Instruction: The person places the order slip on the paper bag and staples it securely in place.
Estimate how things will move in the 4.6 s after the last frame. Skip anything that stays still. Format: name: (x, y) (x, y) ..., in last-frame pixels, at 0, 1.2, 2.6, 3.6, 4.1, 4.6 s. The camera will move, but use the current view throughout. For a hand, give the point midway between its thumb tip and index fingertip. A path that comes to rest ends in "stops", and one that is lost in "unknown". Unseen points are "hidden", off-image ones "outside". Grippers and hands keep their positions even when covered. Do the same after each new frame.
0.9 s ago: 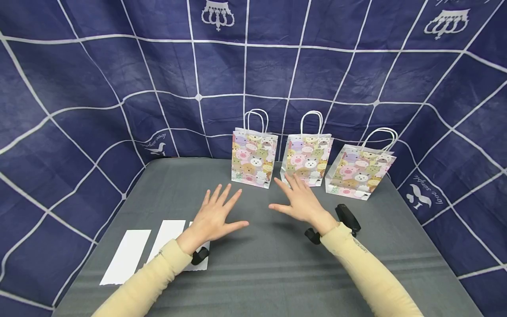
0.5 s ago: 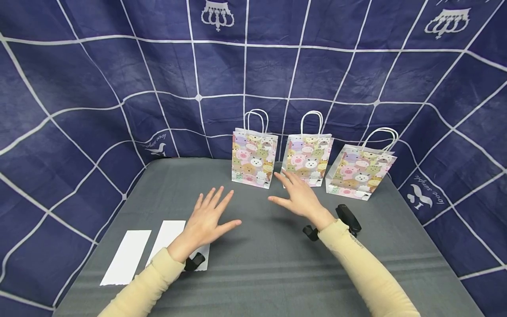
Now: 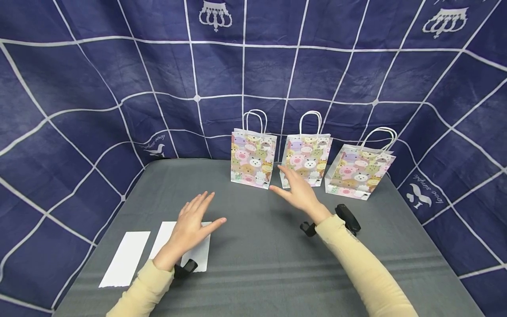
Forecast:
left hand: (215, 208) (187, 223) (187, 236) (188, 236) (187, 235) (181, 230)
right hand: (272, 177) (272, 162) stops

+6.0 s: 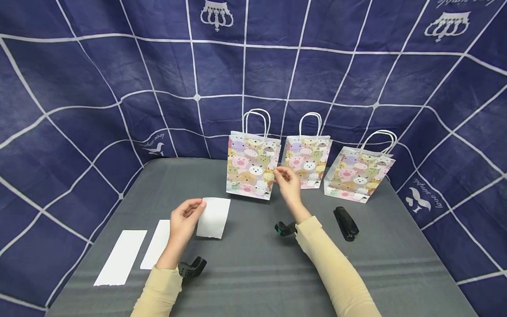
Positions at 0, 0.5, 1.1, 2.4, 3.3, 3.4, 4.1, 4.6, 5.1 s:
cartoon-print paper bag: (253, 166) (255, 171) (255, 181) (259, 190) (257, 195) (257, 195) (257, 195) (263, 204) (262, 207)
white order slip: (213, 217) (234, 206) (240, 203) (250, 205) (248, 201) (249, 200) (254, 203) (259, 207) (261, 208)
left hand: (199, 204) (219, 192) (226, 191) (238, 194) (235, 194) (235, 194) (240, 195) (246, 197) (236, 193)
right hand: (273, 171) (277, 177) (279, 187) (282, 196) (281, 202) (282, 200) (275, 189) (276, 192) (277, 193)

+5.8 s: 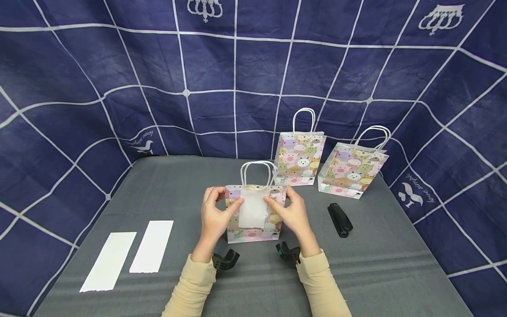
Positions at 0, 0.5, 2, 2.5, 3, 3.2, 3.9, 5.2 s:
black stapler: (340, 219) (340, 219) (340, 219) (340, 219) (340, 219) (341, 220) (341, 220) (330, 201)
right hand: (268, 198) (267, 198) (269, 201) (302, 193) (341, 204) (341, 214) (341, 216) (331, 195)

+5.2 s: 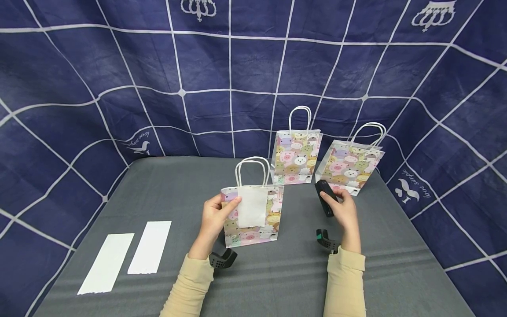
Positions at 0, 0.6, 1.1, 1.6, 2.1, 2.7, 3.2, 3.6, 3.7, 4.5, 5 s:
black stapler: (326, 198) (313, 190) (303, 193) (291, 183) (269, 178) (257, 172) (255, 174) (256, 173) (256, 173) stops
right hand: (328, 193) (314, 184) (300, 187) (287, 178) (264, 172) (250, 166) (245, 169) (246, 168) (246, 168) stops

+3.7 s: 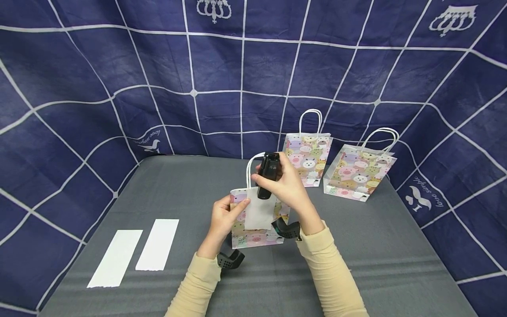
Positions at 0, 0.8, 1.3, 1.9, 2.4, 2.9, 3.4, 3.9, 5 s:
cartoon-print paper bag: (259, 217) (259, 217) (259, 217) (260, 220) (258, 225) (258, 227) (258, 226) (257, 226) (260, 229)
white order slip: (260, 210) (260, 209) (260, 211) (262, 213) (259, 219) (259, 220) (258, 219) (259, 219) (261, 225)
black stapler: (268, 176) (265, 176) (264, 176) (265, 178) (262, 183) (261, 184) (261, 185) (260, 185) (264, 189)
right hand: (256, 170) (253, 172) (252, 172) (253, 175) (250, 182) (248, 183) (254, 175) (272, 179) (266, 207)

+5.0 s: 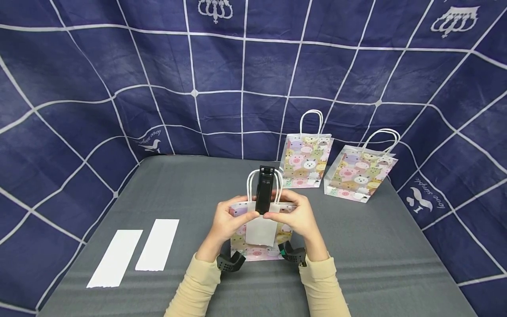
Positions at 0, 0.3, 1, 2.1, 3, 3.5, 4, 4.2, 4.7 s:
cartoon-print paper bag: (261, 230) (261, 230) (259, 231) (260, 232) (261, 230) (259, 229) (255, 221) stops
white order slip: (261, 225) (261, 225) (259, 226) (260, 228) (262, 224) (260, 221) (255, 214) stops
black stapler: (265, 189) (263, 188) (262, 187) (263, 195) (279, 187) (288, 183) (298, 177) stops
left hand: (253, 209) (253, 209) (252, 207) (252, 211) (243, 209) (240, 204) (234, 198) (230, 198) (222, 200)
right hand: (266, 207) (266, 206) (261, 206) (265, 208) (281, 193) (283, 192) (291, 186) (296, 185) (306, 183)

